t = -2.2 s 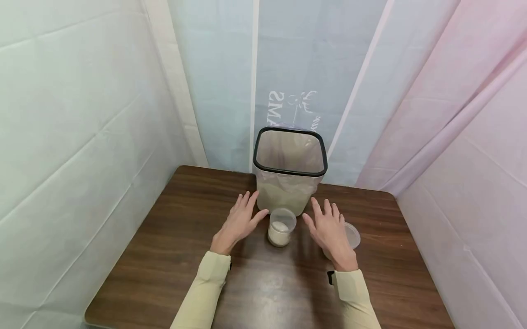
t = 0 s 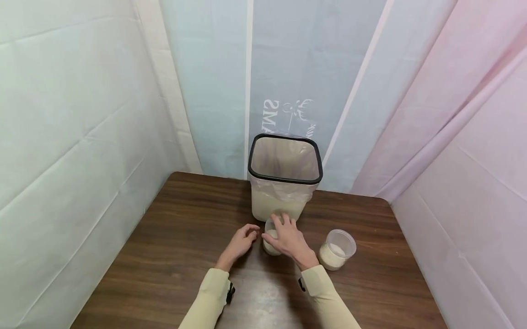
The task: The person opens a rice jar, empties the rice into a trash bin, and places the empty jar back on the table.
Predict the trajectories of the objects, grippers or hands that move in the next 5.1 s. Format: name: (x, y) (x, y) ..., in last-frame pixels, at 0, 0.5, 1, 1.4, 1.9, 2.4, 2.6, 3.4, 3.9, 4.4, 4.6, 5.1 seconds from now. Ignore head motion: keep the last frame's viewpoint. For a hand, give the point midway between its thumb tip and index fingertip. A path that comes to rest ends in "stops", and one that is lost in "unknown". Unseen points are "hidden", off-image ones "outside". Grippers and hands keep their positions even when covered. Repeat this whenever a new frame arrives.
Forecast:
clear plastic rice jar: (272, 239) (273, 239) (272, 238) (270, 232) (269, 226) (267, 225) (268, 223) (270, 224) (270, 222) stops
clear round jar lid: (276, 228) (277, 227) (277, 224) (277, 218) (279, 214) (277, 212) (278, 212) (281, 215) (281, 211) (284, 212) stops
left hand: (261, 232) (260, 230) (264, 228) (263, 226) (260, 219) (257, 216) (258, 215) (259, 213) stops
right hand: (271, 227) (272, 225) (273, 222) (275, 217) (277, 212) (274, 209) (275, 209) (275, 214) (278, 209) stops

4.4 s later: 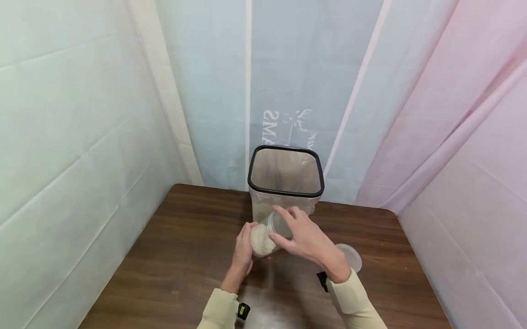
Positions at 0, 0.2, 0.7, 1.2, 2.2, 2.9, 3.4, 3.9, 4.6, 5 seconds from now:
left hand: (258, 224) (259, 225) (259, 223) (257, 224) (254, 223) (252, 221) (251, 220) (251, 221) (250, 219) (251, 217)

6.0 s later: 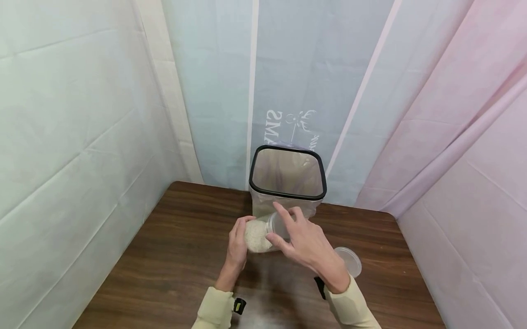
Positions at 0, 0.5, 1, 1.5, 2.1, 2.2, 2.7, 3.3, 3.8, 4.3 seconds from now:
clear plastic rice jar: (266, 232) (264, 231) (261, 227) (254, 208) (256, 191) (256, 189) (252, 179) (249, 171) (252, 168) (252, 165)
clear round jar lid: (282, 227) (278, 228) (289, 219) (296, 222) (288, 226) (284, 231) (280, 258) (277, 272) stops
left hand: (253, 220) (252, 219) (246, 216) (237, 200) (238, 185) (239, 182) (234, 174) (230, 166) (230, 163) (229, 157)
right hand: (274, 221) (274, 222) (290, 214) (302, 209) (290, 223) (286, 229) (275, 255) (273, 273) stops

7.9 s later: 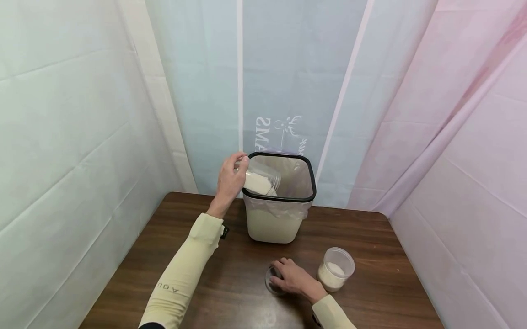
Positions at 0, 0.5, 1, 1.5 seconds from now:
left hand: (250, 156) (250, 155) (255, 155) (263, 157)

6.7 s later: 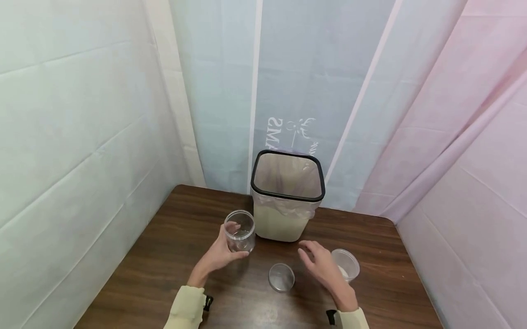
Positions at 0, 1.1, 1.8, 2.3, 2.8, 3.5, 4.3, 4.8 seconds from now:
clear plastic rice jar: (240, 232) (247, 255) stops
clear lidded jar of rice: (343, 270) (343, 270) (335, 269) (336, 269) (335, 269) (332, 262) (327, 243) (317, 242)
left hand: (244, 241) (247, 263) (237, 261) (232, 253) (233, 244) (242, 225) (281, 233) (295, 237)
right hand: (303, 250) (332, 249) (336, 254) (336, 257) (337, 258) (338, 249) (333, 230) (322, 228)

